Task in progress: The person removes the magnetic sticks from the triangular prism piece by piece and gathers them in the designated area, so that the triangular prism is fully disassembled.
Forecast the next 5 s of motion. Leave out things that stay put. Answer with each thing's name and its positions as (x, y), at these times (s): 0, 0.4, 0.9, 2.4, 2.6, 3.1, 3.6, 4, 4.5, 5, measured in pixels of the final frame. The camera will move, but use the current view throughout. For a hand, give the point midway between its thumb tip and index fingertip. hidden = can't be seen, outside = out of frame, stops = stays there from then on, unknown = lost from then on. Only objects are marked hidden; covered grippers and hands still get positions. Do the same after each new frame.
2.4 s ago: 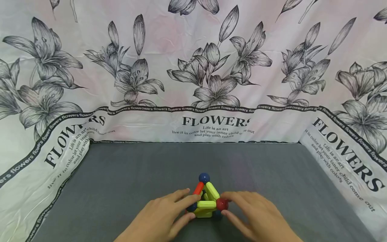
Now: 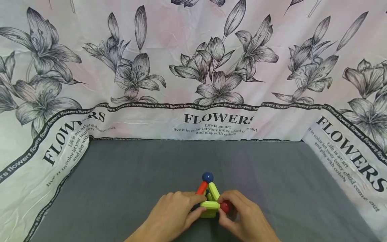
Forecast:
red magnetic ball: (225, 207) (227, 207) (231, 210) (256, 156) (256, 152) (254, 146) stops
right hand: (222, 208) (224, 208) (225, 209) (253, 156) (254, 151) (255, 145) (254, 146) (250, 146) (226, 182) (206, 209)

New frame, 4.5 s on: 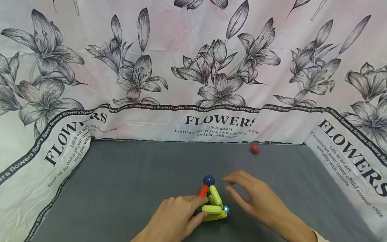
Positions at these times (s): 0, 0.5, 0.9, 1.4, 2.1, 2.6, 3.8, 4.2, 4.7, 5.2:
short lime-green magnetic stick: (212, 209) (210, 211) (206, 211) (205, 210) (223, 194) (238, 167) (232, 149) stops
right hand: (227, 185) (207, 212) (202, 210) (202, 208) (222, 194) (239, 168) (234, 148) (234, 147) (233, 147) (222, 167)

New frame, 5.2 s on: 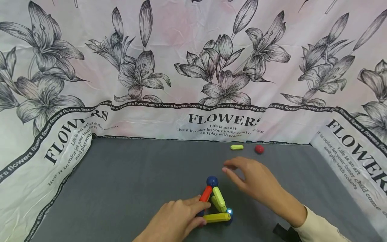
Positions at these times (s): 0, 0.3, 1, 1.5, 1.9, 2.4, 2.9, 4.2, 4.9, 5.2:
short lime-green magnetic stick: (219, 196) (218, 194) (221, 195) (225, 191) (226, 190) (226, 188) (226, 186) (238, 160) (237, 155) (236, 153)
right hand: (226, 168) (218, 192) (220, 194) (223, 190) (219, 188) (221, 187) (221, 185) (240, 161) (239, 154) (238, 153)

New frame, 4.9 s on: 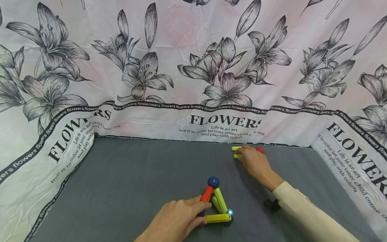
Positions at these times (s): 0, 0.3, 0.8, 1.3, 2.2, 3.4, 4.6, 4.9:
right hand: (240, 156) (239, 154) (238, 154) (239, 154) (237, 175) (227, 216) (232, 216) (233, 214)

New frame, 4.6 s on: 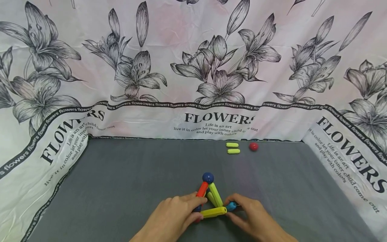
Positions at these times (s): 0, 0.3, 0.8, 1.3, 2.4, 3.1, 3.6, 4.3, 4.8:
short light-blue magnetic stick: (231, 206) (231, 205) (232, 203) (234, 200) (236, 164) (233, 158) stops
right hand: (228, 210) (228, 209) (227, 204) (229, 195) (238, 165) (237, 159) (237, 158) (232, 164) (220, 192)

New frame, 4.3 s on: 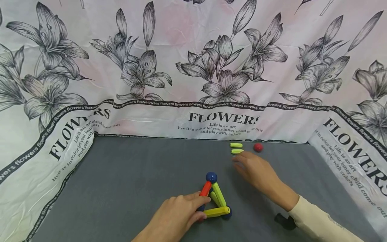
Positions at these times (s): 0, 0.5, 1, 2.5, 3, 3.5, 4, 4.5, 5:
long yellow magnetic stick: (217, 212) (217, 212) (212, 214) (209, 223) (209, 223) (222, 221) (245, 197) (262, 172) (267, 159)
right hand: (236, 164) (224, 192) (212, 216) (209, 226) (209, 226) (219, 223) (243, 198) (262, 172) (269, 159)

